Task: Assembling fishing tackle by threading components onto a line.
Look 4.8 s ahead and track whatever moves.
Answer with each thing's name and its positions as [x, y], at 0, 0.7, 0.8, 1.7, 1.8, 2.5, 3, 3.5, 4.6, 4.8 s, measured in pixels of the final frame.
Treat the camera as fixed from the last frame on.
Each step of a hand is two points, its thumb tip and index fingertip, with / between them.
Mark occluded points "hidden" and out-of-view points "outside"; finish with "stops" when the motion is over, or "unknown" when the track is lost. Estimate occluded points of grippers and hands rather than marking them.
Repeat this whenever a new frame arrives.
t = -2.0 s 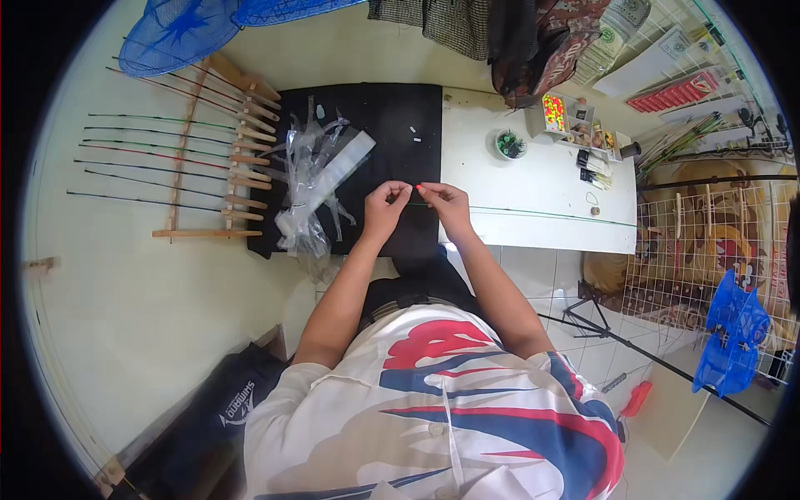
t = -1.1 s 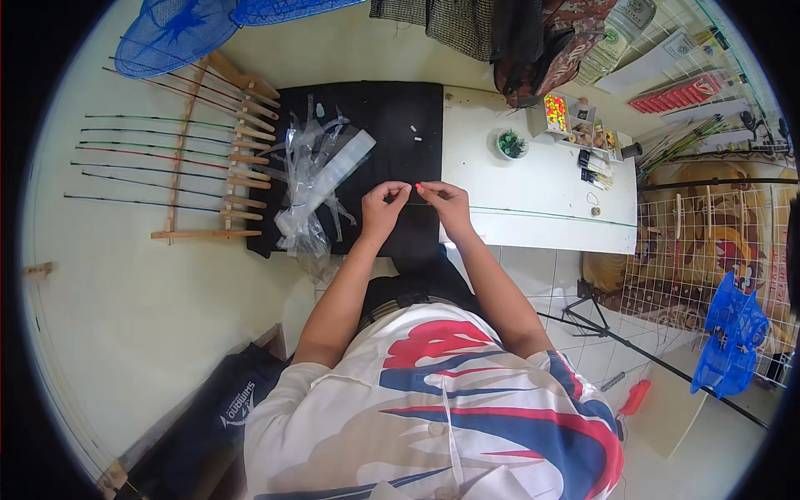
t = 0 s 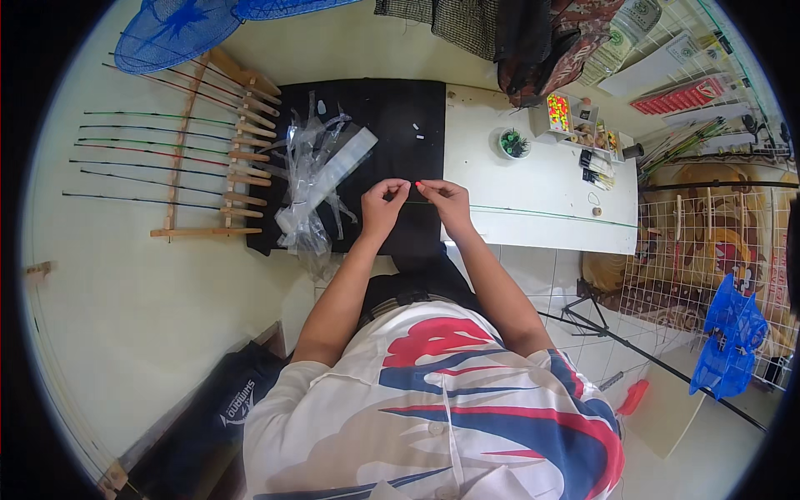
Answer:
small red bead float: [419, 185] [414, 187] [414, 188] [408, 199] [408, 199] [404, 196] [408, 200] [420, 191] [428, 199] [425, 199]
left hand: [406, 186]/[404, 184] [407, 191]/[405, 184] [407, 192]/[405, 185] [405, 199]/[402, 192] [405, 199]/[403, 193] [396, 191]/[391, 181] [387, 187]/[381, 182] [395, 188]/[392, 186] [405, 188]/[403, 183] [406, 188]/[404, 181]
right hand: [420, 188]/[420, 184] [419, 191]/[418, 186] [418, 192]/[417, 189] [417, 202]/[426, 203] [416, 202]/[425, 203] [412, 202]/[422, 206] [413, 202]/[421, 203] [420, 193]/[416, 187] [412, 197]/[409, 200] [410, 199]/[408, 200]

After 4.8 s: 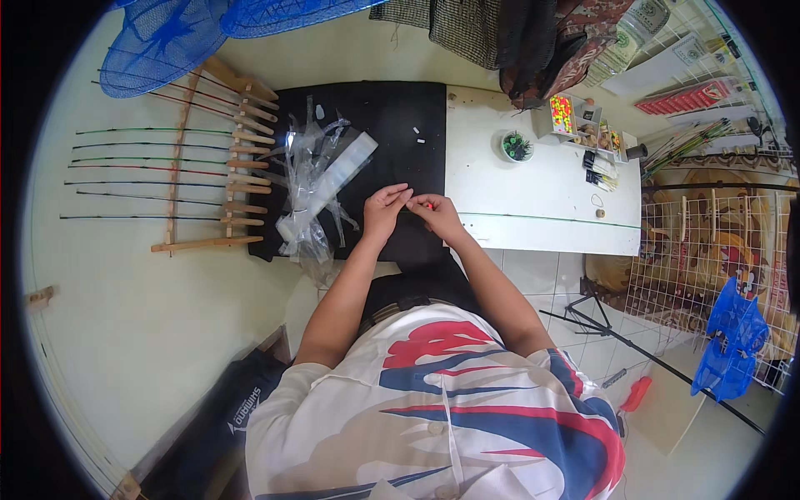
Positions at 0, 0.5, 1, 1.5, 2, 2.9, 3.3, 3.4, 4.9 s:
small red bead float: [428, 205] [429, 202] [430, 202] hidden hidden [427, 180] [425, 179] [423, 179] [416, 185]
right hand: [412, 205]/[410, 206] [410, 204]/[410, 202] [413, 205]/[412, 205] [424, 197]/[423, 198] [434, 187]/[428, 184] [429, 181]/[425, 177] [427, 180]/[422, 177] [426, 180]/[422, 177] [420, 190]/[418, 186]

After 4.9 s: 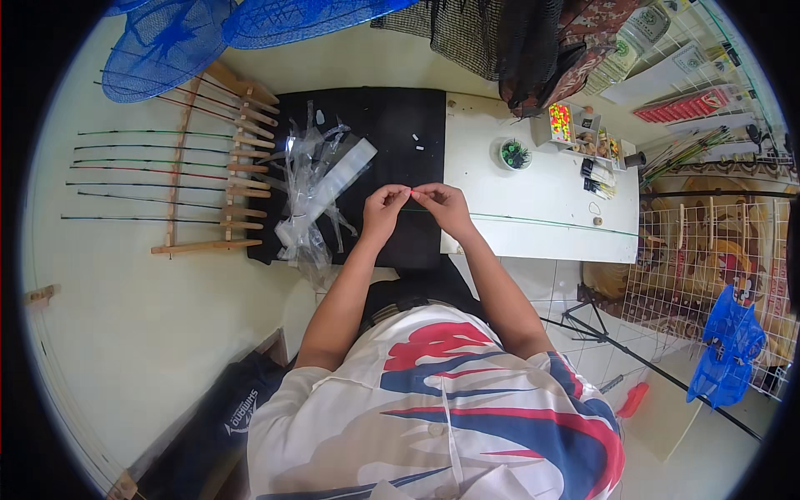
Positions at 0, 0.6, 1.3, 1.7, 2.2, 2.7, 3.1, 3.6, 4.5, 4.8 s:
small red bead float: [414, 192] [415, 197] hidden hidden [382, 211] [389, 208] hidden hidden [395, 199] [402, 200]
left hand: [408, 192]/[407, 192] [399, 189]/[401, 190] [401, 197]/[398, 194] [393, 195]/[396, 193] [384, 193]/[387, 194] [392, 217]/[383, 211] [393, 209]/[388, 205] [398, 207]/[395, 202] [391, 201]/[390, 200] [398, 199]/[395, 197]
right hand: [417, 197]/[416, 193] [414, 198]/[415, 195] [414, 202]/[410, 190] [396, 207]/[391, 203] [401, 200]/[397, 200] [409, 196]/[406, 195] [412, 198]/[408, 196] [414, 188]/[410, 189] [426, 181]/[420, 181] [414, 187]/[410, 189]

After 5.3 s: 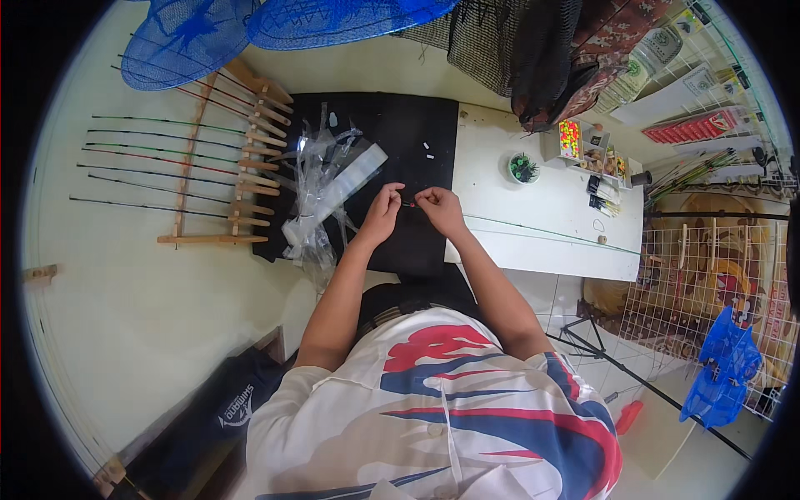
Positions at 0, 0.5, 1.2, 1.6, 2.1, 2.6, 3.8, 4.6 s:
small red bead float: hidden hidden hidden [407, 208] [409, 231] hidden hidden hidden
left hand: [400, 201]/[402, 187] [402, 203]/[404, 186] [401, 202]/[400, 185] [399, 206]/[393, 207] [407, 223]/[408, 220] [410, 225]/[413, 223] [401, 224]/[405, 226] [407, 220]/[410, 221]
right hand: [418, 198]/[419, 199] [416, 200]/[418, 200] [407, 213]/[406, 212] [411, 206]/[407, 210] [409, 216]/[404, 218] [412, 214]/[408, 215] stops

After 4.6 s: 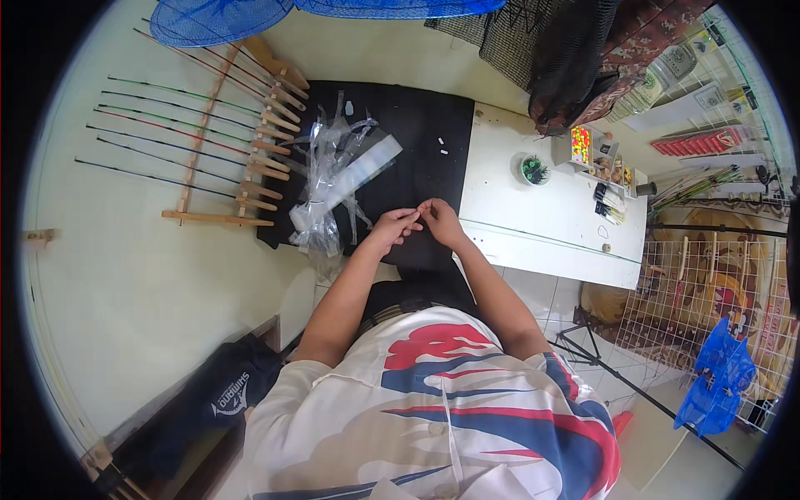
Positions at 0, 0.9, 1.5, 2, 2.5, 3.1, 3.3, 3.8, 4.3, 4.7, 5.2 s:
green fishing rod with wooden handle: [552, 240] [552, 239] [552, 239] [552, 239] [557, 240] [575, 246] [576, 245] [583, 246] [578, 250] stops
left hand: [417, 213]/[420, 215] [390, 202]/[395, 202] [387, 202]/[391, 203] [391, 205]/[390, 203] [443, 219]/[441, 217] [516, 236]/[513, 232] [539, 245]/[537, 239] [556, 244]/[556, 241] [537, 243]/[538, 241] [545, 245]/[547, 237] [560, 252]/[560, 250]
right hand: [421, 210]/[423, 209] [435, 209]/[437, 210] [438, 210]/[440, 212] [439, 210]/[439, 211] [461, 225]/[463, 225] [527, 240]/[526, 240] [551, 245]/[549, 246] [601, 263]/[607, 253] [595, 262]/[595, 257] [584, 261]/[583, 257] [597, 264]/[606, 255]

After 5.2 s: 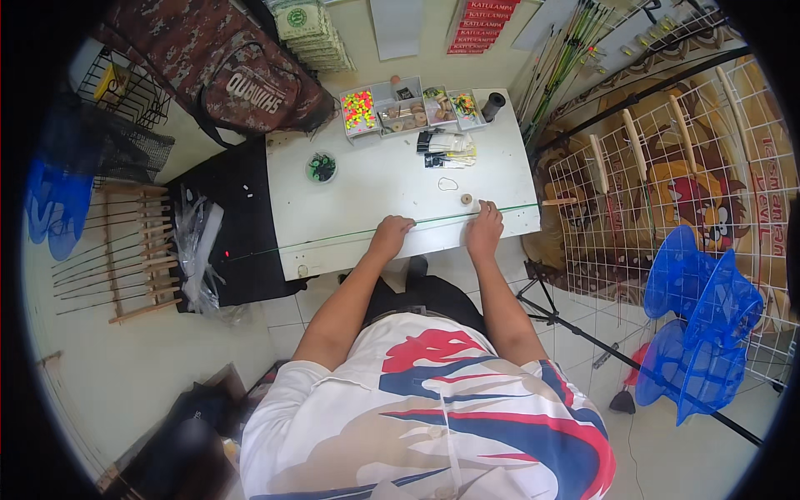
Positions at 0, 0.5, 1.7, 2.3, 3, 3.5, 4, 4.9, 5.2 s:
green fishing rod with wooden handle: [424, 221] [423, 219] [359, 236] [335, 239] [340, 237] [348, 236] stops
small tan line spool: [466, 199] [466, 199] [465, 205] [491, 199] [502, 211] [473, 209] [484, 195] stops
left hand: [409, 228]/[413, 225] [404, 226]/[397, 226] [387, 235]/[383, 233] [374, 236]/[373, 231] [376, 241]/[380, 229] [457, 215]/[451, 202] [433, 190]/[431, 198] [429, 183]/[427, 190] [430, 197]/[427, 203]
right hand: [472, 220]/[479, 205] [477, 221]/[471, 208] [456, 211]/[459, 200] [484, 201]/[494, 189] [493, 210]/[504, 203] [467, 216]/[470, 203] [476, 203]/[478, 193] [468, 210]/[467, 199] [475, 203]/[475, 194]

